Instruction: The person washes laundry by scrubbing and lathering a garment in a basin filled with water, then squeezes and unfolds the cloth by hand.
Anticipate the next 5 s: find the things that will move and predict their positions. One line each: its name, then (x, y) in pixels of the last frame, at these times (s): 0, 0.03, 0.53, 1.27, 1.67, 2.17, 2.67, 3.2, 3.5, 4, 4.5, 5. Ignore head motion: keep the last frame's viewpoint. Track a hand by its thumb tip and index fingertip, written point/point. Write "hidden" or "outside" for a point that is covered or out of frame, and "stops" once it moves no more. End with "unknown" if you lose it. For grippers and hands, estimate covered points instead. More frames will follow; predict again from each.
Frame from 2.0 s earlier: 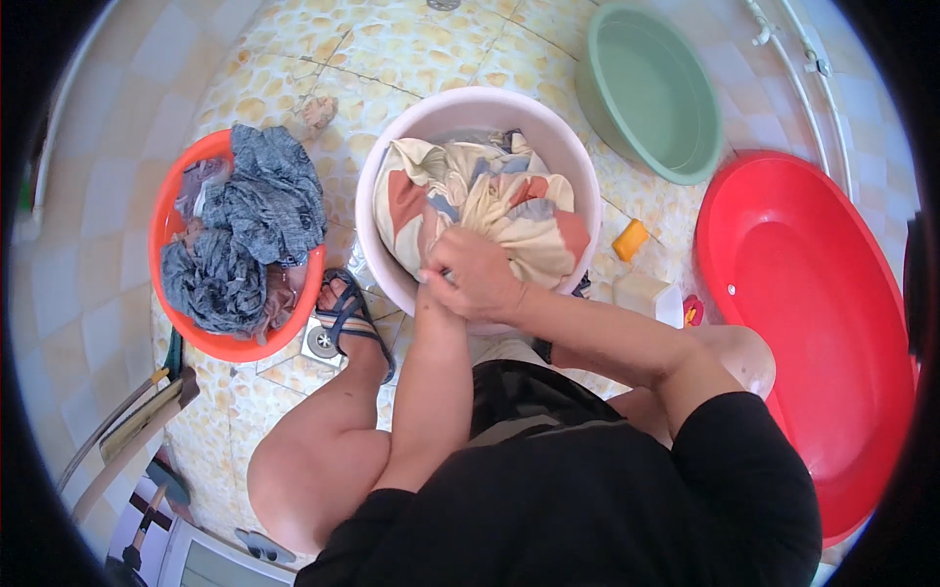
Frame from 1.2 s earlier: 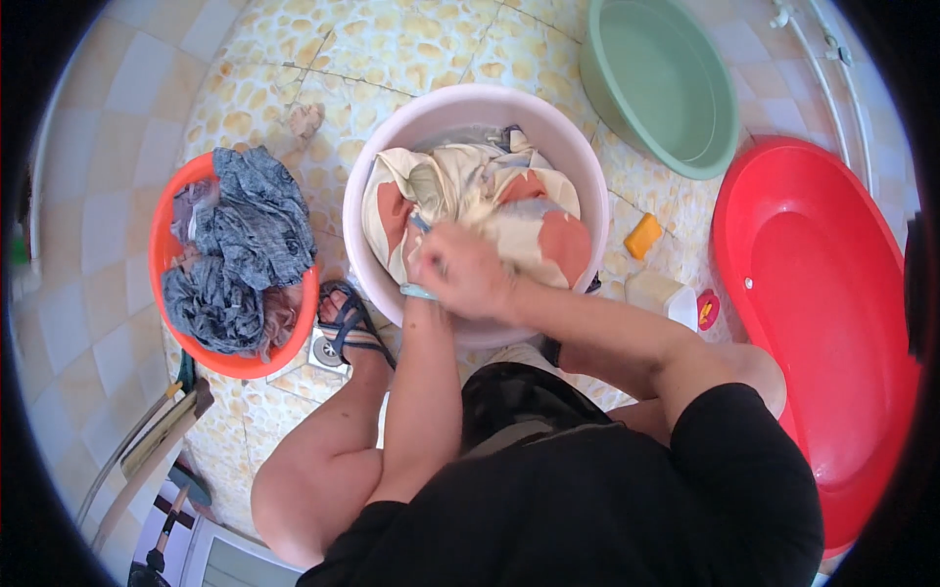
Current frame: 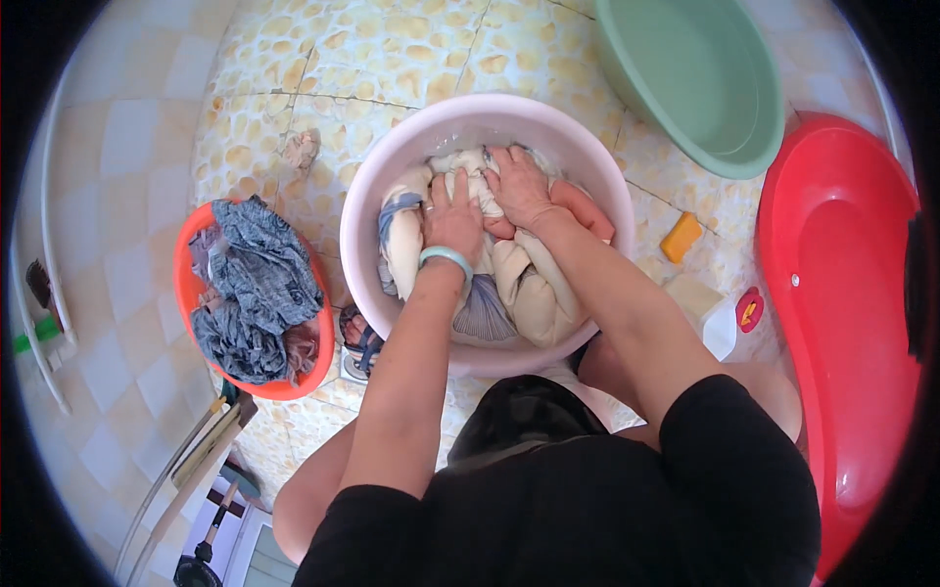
cream cloth with blue and rust pattern: (492, 247) (492, 247) (493, 253) (492, 240) (484, 236) (501, 230) (502, 237) (494, 239) (484, 239) (487, 247) (517, 248) (495, 245)
left hand: (472, 198)/(457, 167) (475, 198)/(460, 169) (457, 183)/(450, 166) (445, 209)/(457, 189) (411, 211)/(432, 197) (433, 208)/(455, 198) (447, 193)/(467, 182) (442, 196)/(458, 181) (411, 222)/(390, 207) (450, 214)/(441, 206) (455, 191)/(455, 185) (490, 262)/(471, 227)
right hand: (491, 172)/(492, 152) (495, 173)/(498, 155) (501, 171)/(499, 162) (439, 169)/(447, 167) (417, 274)/(424, 264) (433, 224)/(433, 217) (459, 184)/(453, 185) (484, 153)/(481, 147) (502, 157)/(505, 132) (471, 184)/(467, 170) (482, 164)/(486, 160) (522, 262)/(505, 222)

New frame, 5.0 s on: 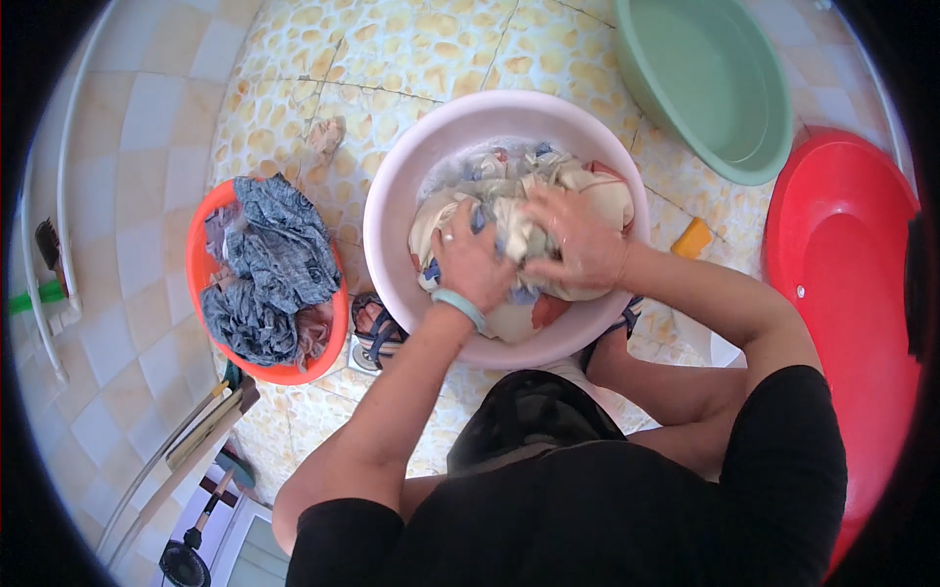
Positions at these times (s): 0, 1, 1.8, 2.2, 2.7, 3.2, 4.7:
left hand: (508, 255)/(490, 221) (443, 164)/(452, 179) (470, 212)/(464, 199) (454, 188)/(459, 188) (475, 245)/(477, 221) (473, 180)/(471, 175) (440, 204)/(414, 188)
right hand: (541, 255)/(526, 215) (500, 153)/(507, 156) (480, 177)/(480, 181) (489, 148)/(486, 153) (498, 236)/(489, 216) (484, 171)/(485, 164) (475, 213)/(483, 213)

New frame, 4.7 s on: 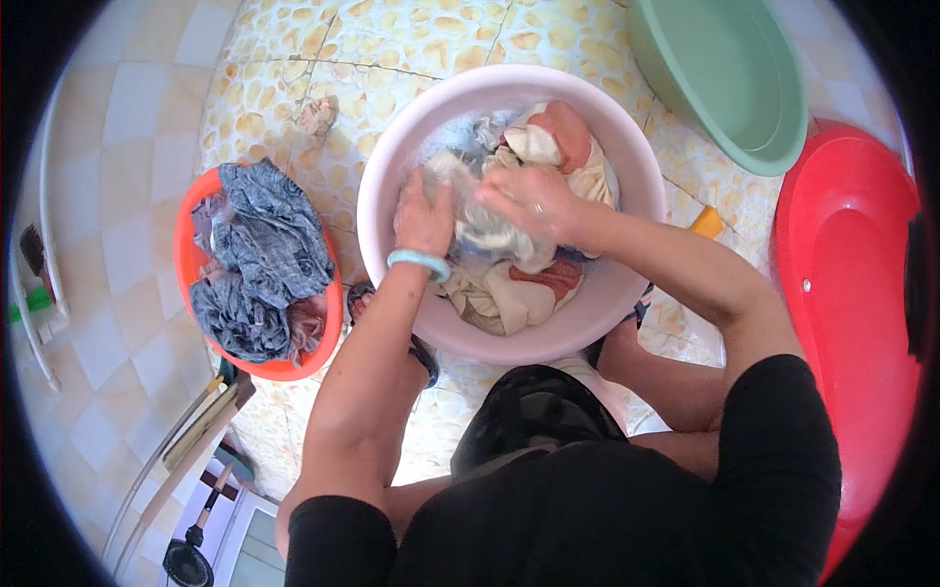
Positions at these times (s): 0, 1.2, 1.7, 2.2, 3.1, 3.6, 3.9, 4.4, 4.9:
cream cloth with blue and rust pattern: (510, 232) (524, 223) (514, 200) (523, 236) (511, 221) (515, 262) (516, 258) (513, 273) (518, 264)
left hand: (447, 185)/(419, 168) (468, 169)/(478, 176) (533, 284)/(528, 273) (480, 227)/(475, 216) (467, 142)/(463, 142) (500, 275)/(504, 234) (494, 268)/(489, 231) (479, 201)/(456, 180) (497, 262)/(494, 263)
right hand: (486, 194)/(494, 195) (494, 139)/(497, 156) (550, 260)/(527, 229) (508, 198)/(506, 194) (504, 149)/(522, 144) (547, 265)/(538, 223) (521, 257)/(510, 218) (480, 173)/(484, 164) (531, 289)/(516, 244)

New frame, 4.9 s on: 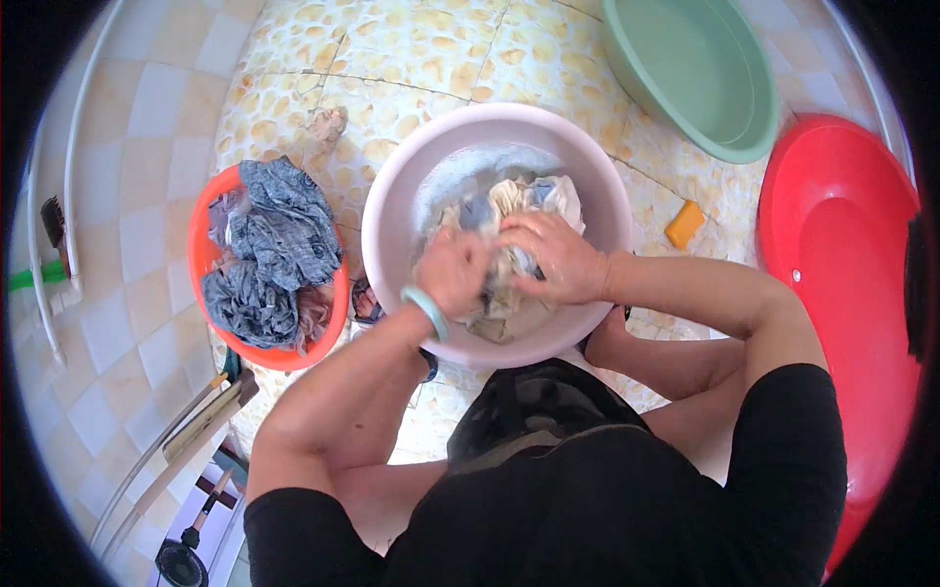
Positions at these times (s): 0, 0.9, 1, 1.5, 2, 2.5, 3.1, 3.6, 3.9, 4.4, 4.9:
cream cloth with blue and rust pattern: (502, 252) (494, 261) (494, 252) (502, 253) (501, 274) (493, 245) (502, 261) (494, 260) (491, 250) (500, 263) (546, 265)
left hand: (484, 252)/(481, 255) (458, 201)/(458, 193) (460, 188)/(448, 184) (506, 281)/(488, 231) (462, 209)/(455, 190) (467, 202)/(464, 207) (474, 241)/(477, 226) (449, 180)/(442, 177) (480, 254)/(478, 244) (478, 271)/(470, 247) (459, 225)/(456, 222)
right hand: (515, 272)/(500, 232) (470, 170)/(474, 153) (470, 181)/(468, 159) (521, 278)/(500, 227) (491, 211)/(486, 203) (484, 185)/(493, 173) (493, 233)/(485, 201) (478, 171)/(479, 165) (505, 223)/(494, 201) (503, 249)/(477, 233) (486, 198)/(490, 197)

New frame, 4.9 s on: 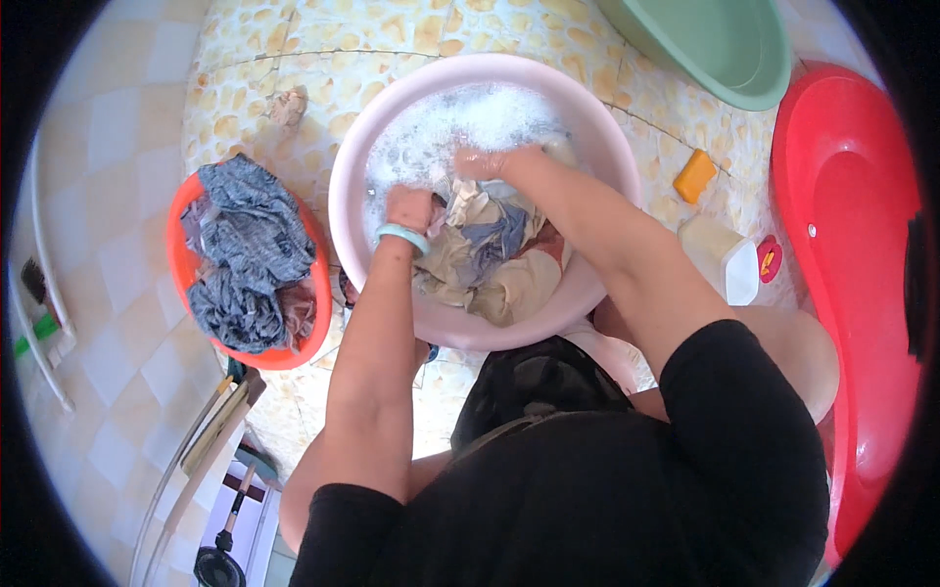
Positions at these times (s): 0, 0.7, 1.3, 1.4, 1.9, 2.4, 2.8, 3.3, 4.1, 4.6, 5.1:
cream cloth with blue and rust pattern: (492, 242) (423, 247) (397, 299) (417, 274) (361, 344) (416, 274) (383, 264) (344, 506) (376, 273) (399, 297) outside
left hand: (389, 227)/(385, 225) (434, 280)/(373, 259) (344, 278)/(342, 258) (311, 299)/(316, 269) (217, 402)/(224, 336) (308, 272)/(306, 257) (414, 301)/(360, 254) (309, 244)/(320, 217) (238, 298)/(266, 253) (203, 333)/(230, 279) (78, 466)/(48, 387)
right hand: (415, 189)/(419, 187) (451, 140)/(406, 165) unknown

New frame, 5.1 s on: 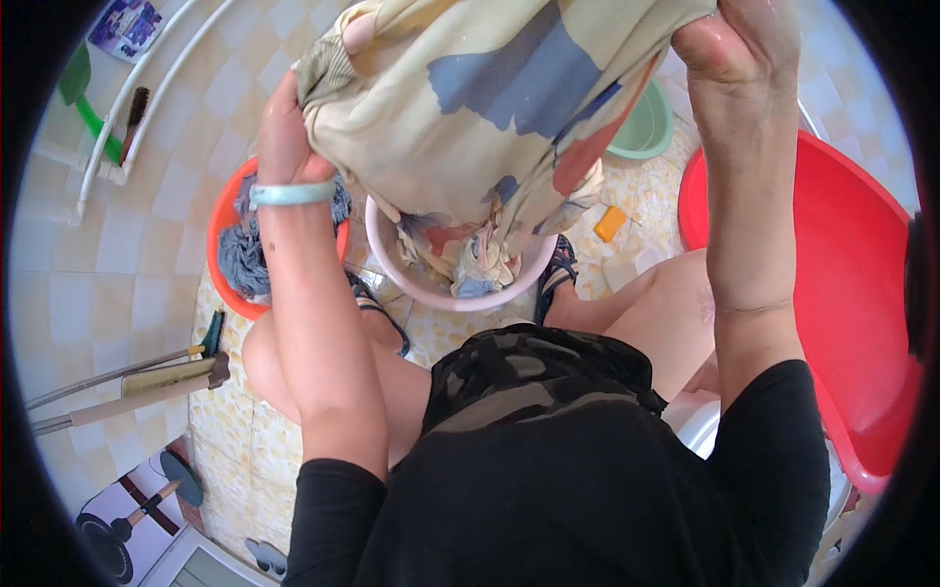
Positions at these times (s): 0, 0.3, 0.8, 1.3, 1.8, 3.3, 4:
cream cloth with blue and rust pattern: (482, 125) (453, 194) (466, 204) (462, 199) (457, 202) (457, 172) (445, 209)
left hand: (300, 73)/(345, 49) (387, 151)/(368, 142) (430, 248)/(416, 243) (496, 240)/(474, 226) (511, 215)/(504, 219) (411, 106)/(406, 109) (405, 249)/(385, 254)
right hand: outside (506, 75)/(488, 73) (551, 132)/(554, 122) (544, 140)/(551, 126) (545, 176)/(538, 146) (509, 104)/(500, 93) (482, 198)/(496, 157)

